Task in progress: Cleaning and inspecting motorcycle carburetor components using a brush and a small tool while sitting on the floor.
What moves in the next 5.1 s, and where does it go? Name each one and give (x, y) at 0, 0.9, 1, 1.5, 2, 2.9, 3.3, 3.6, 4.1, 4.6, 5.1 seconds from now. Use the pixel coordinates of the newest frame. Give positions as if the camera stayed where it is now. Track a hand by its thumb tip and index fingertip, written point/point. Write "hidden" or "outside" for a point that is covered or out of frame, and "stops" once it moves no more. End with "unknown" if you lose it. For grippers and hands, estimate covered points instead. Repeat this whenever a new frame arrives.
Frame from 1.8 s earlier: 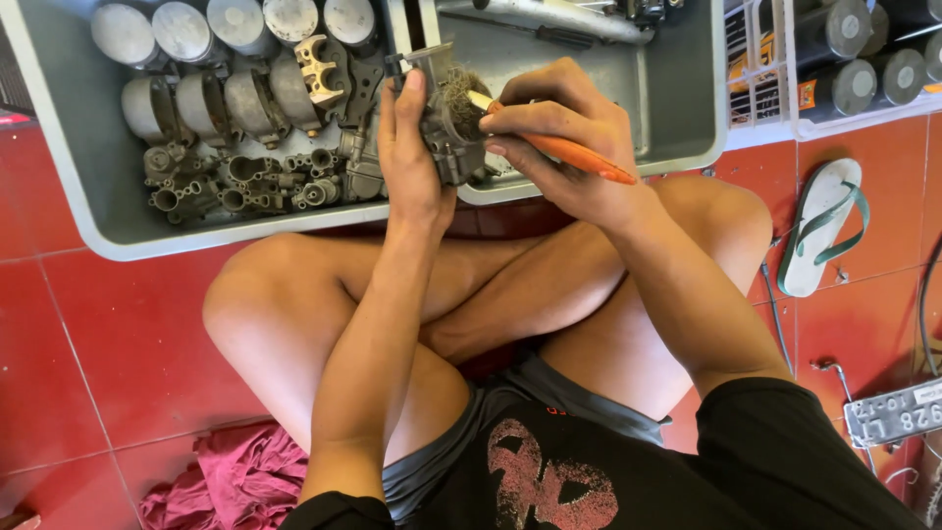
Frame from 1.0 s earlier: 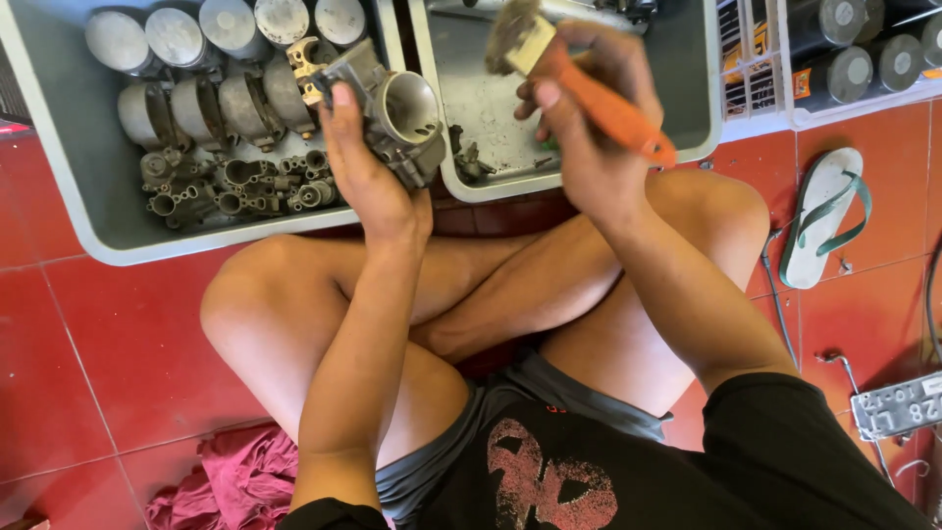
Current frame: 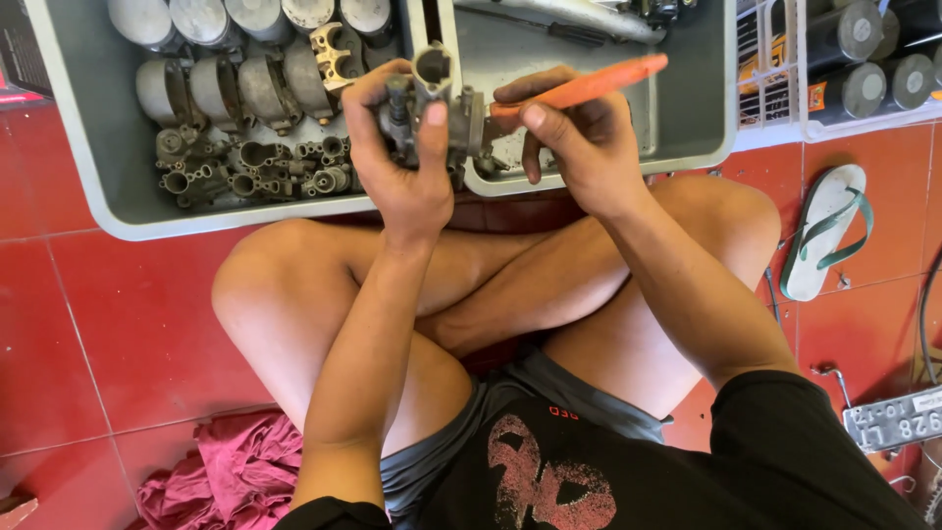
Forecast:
gray metal carburetor: (433, 115) (462, 133) (452, 130) (444, 116) (446, 103) (464, 112) (480, 120) (487, 124) (460, 119) (469, 128) (436, 117)
orange-handled paintbrush: (559, 97) (523, 147) (505, 156) (556, 143) (560, 130) (564, 127) (571, 117) (570, 117) (549, 154) (585, 113) (583, 111)
left hand: (436, 109)/(407, 72) (427, 93)/(469, 81) (412, 95)/(446, 85) (430, 102)/(419, 87) (427, 98)/(425, 74) (432, 87)/(450, 72) (450, 98)/(470, 90) (453, 97)/(482, 84) (424, 88)/(442, 81) (462, 111)/(451, 100) (398, 95)/(406, 67)
right hand: (528, 113)/(510, 97) (496, 148)/(528, 137) (479, 147)/(496, 140) (523, 137)/(549, 138) (567, 104)/(535, 110) (583, 104)/(557, 122) (577, 85)/(557, 106) (588, 71)/(569, 103) (504, 152)/(517, 134) (531, 117)/(558, 127) (583, 118)/(575, 95)

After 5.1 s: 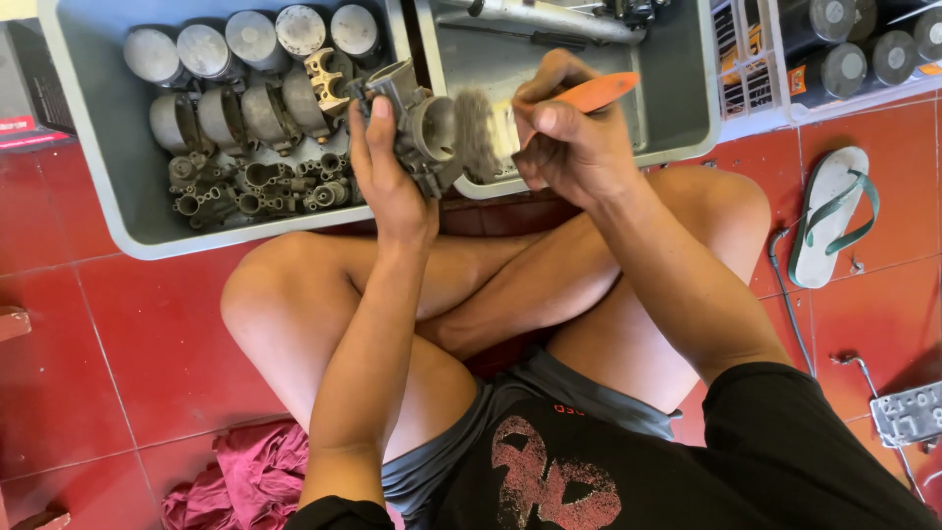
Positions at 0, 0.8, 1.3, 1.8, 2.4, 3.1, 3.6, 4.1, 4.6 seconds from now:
gray metal carburetor: (415, 130) (425, 136) (416, 130) (434, 127) (412, 130) (440, 133) (459, 136) (472, 148) (474, 145)
orange-handled paintbrush: (545, 112) (523, 162) (537, 115) (536, 127) (480, 179) (544, 113) (595, 101) (569, 132) (593, 95)
left hand: (377, 112)/(384, 86) (395, 109)/(403, 99) (373, 109)/(388, 84) (400, 109)/(410, 104) (371, 105)/(392, 91) (436, 115)/(422, 105) (474, 134)/(451, 109) (497, 158)/(466, 116) (502, 151)/(470, 114)
right hand: (543, 118)/(538, 99) (482, 170)/(486, 155) (532, 120)/(533, 113) (486, 139)/(500, 119) (449, 163)/(454, 171) (509, 145)/(518, 126) (544, 118)/(570, 91) (525, 143)/(523, 133) (549, 118)/(559, 106)

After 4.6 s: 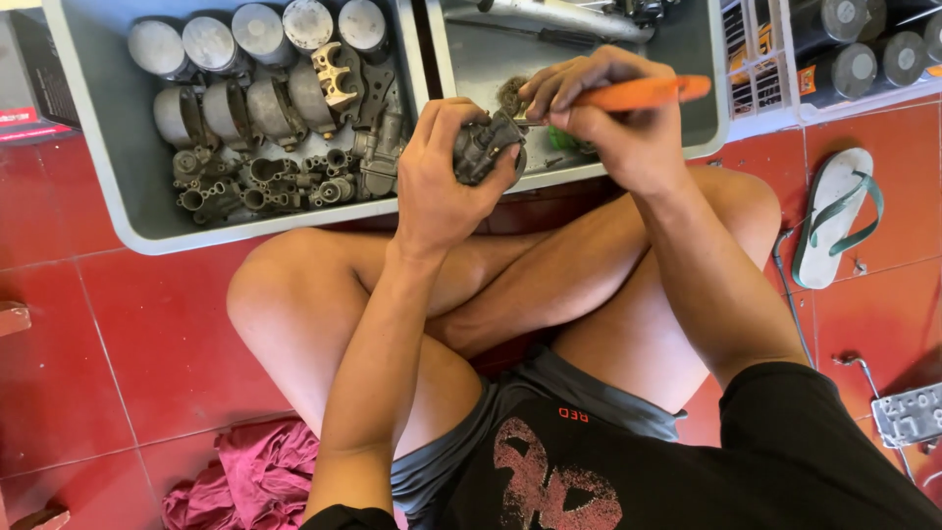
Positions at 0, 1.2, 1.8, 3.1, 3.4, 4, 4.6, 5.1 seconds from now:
gray metal carburetor: (484, 147) (497, 162) (485, 147) (496, 144) (496, 156) (484, 152) (490, 158) (472, 136)
orange-handled paintbrush: (603, 97) (595, 78) (571, 150) (591, 100) (578, 132) (555, 126) (558, 135) (556, 139)
left hand: (511, 153)/(481, 116) (520, 177)/(497, 141) (513, 149)/(485, 120) (518, 157)/(498, 117) (518, 171)/(501, 132) (508, 162)/(488, 127) (514, 173)/(493, 128) (486, 125)/(465, 106)
right hand: (559, 120)/(569, 108) (556, 90)/(588, 71) (528, 143)/(541, 145) (546, 111)/(564, 93) (521, 142)/(523, 126) (504, 148)/(506, 118) (498, 143)/(519, 127) (513, 215)/(498, 76)

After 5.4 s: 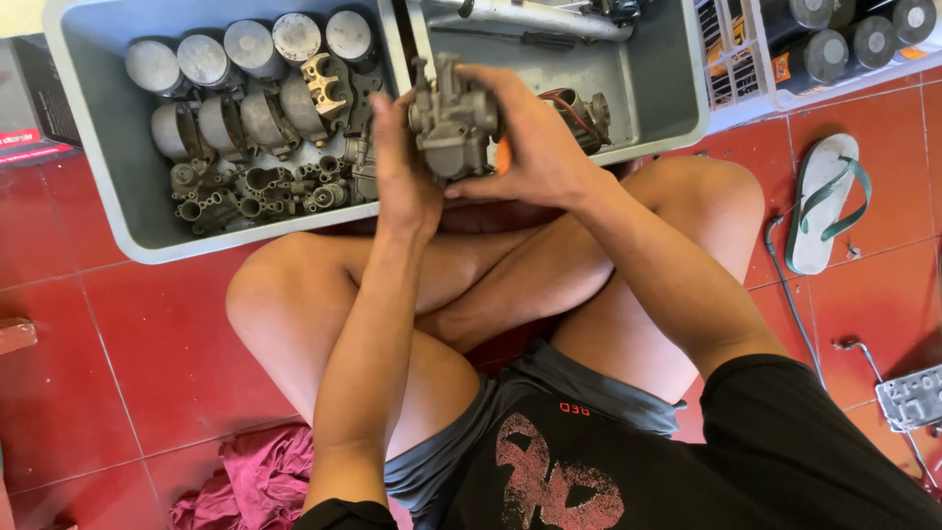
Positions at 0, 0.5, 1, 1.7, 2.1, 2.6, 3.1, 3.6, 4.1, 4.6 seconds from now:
gray metal carburetor: (449, 121) (430, 136) (409, 119) (402, 123) (413, 131) (400, 133) (452, 143) (509, 225) (605, 318) (491, 213)
orange-handled paintbrush: (505, 153) (509, 157) (579, 130) (544, 126) (513, 147) (518, 144) (511, 170) (816, 270) (853, 357) (887, 305)
left hand: (375, 109)/(430, 83) (390, 113)/(429, 99) (389, 105)/(377, 83) (387, 109)/(367, 87) (417, 121)/(386, 101) (356, 109)/(398, 97) (392, 108)/(444, 90) (468, 229)/(482, 155) (561, 322)/(556, 227) (379, 175)/(453, 129)
right hand: (459, 193)/(464, 68) (465, 203)/(454, 95) (535, 98)/(540, 100) (501, 122)/(504, 94) (472, 157)/(470, 132) (491, 134)/(455, 118) (471, 214)/(466, 83) (623, 271)/(631, 211) (738, 353)/(791, 307) (791, 299)/(824, 257)

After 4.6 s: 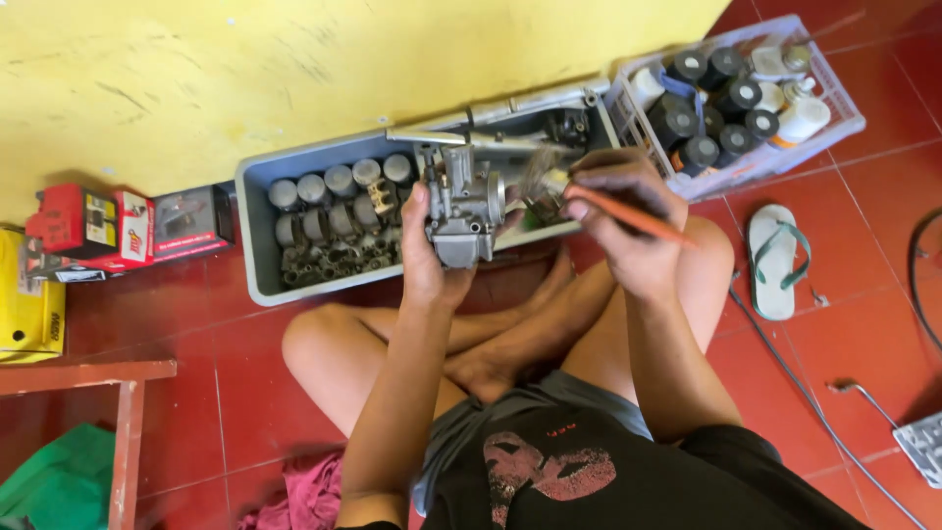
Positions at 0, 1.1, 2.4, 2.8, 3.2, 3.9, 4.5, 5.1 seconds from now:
gray metal carburetor: (464, 206) (431, 174) (293, 176) (298, 186) (303, 223) stops
orange-handled paintbrush: (606, 203) (460, 185) (321, 197) (321, 206) (326, 236) (328, 231) (334, 220) (351, 182)
left hand: (411, 183)/(446, 169) (410, 163)/(419, 164) (279, 187)/(265, 181) (277, 194)/(274, 191) (278, 207)/(288, 228) (284, 232)/(255, 204) (294, 226)/(293, 205) (290, 214)/(288, 195)
right hand: (567, 203)/(577, 187) (429, 218)/(434, 131) (321, 221)/(302, 160) (322, 227)/(305, 170) (327, 259)/(308, 203) (320, 251)/(303, 209) (325, 235)/(303, 207) (329, 192)/(323, 182)

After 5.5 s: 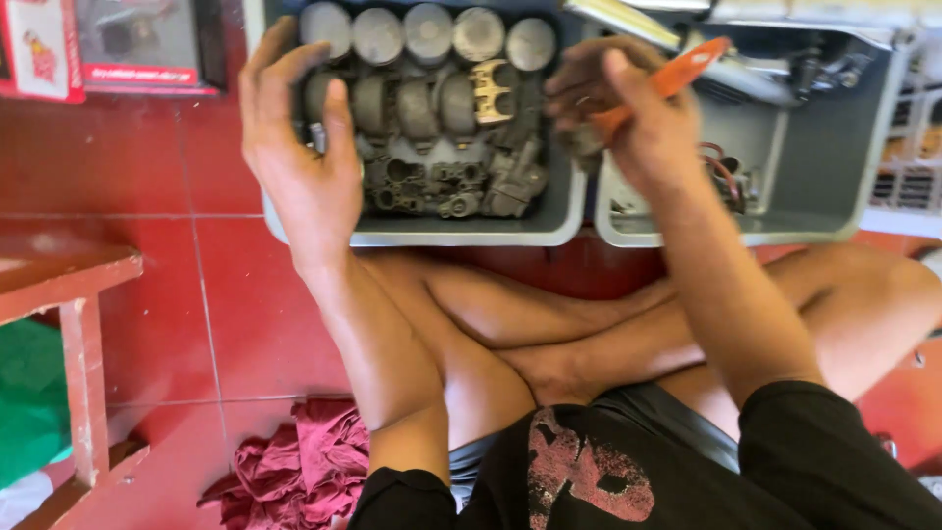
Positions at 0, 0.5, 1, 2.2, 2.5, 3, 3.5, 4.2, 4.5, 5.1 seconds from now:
gray metal carburetor: (356, 185) (425, 201) stops
orange-handled paintbrush: (640, 97) (726, 140) (838, 96) outside outside outside outside outside outside outside
carburetor with green adapter and red hose: (724, 183) (685, 153) (701, 118) (722, 135) (749, 173) (754, 184) (778, 173) (801, 179) (819, 220) (787, 216)
left hand: (342, 87)/(327, 49) (711, 183)/(720, 122) (739, 92)/(696, 57) (809, 213)/(716, 131) (845, 240)/(805, 198) (831, 248)/(795, 175) (912, 291)/(798, 181) (810, 234)/(874, 180) outside/(939, 162) (902, 283)/(909, 227)
right hand: (614, 63)/(578, 55) (721, 187)/(734, 127) (794, 131)/(828, 130) (811, 298)/outside (901, 260)/(941, 242) outside (858, 325)/outside (900, 387)/outside outside outside

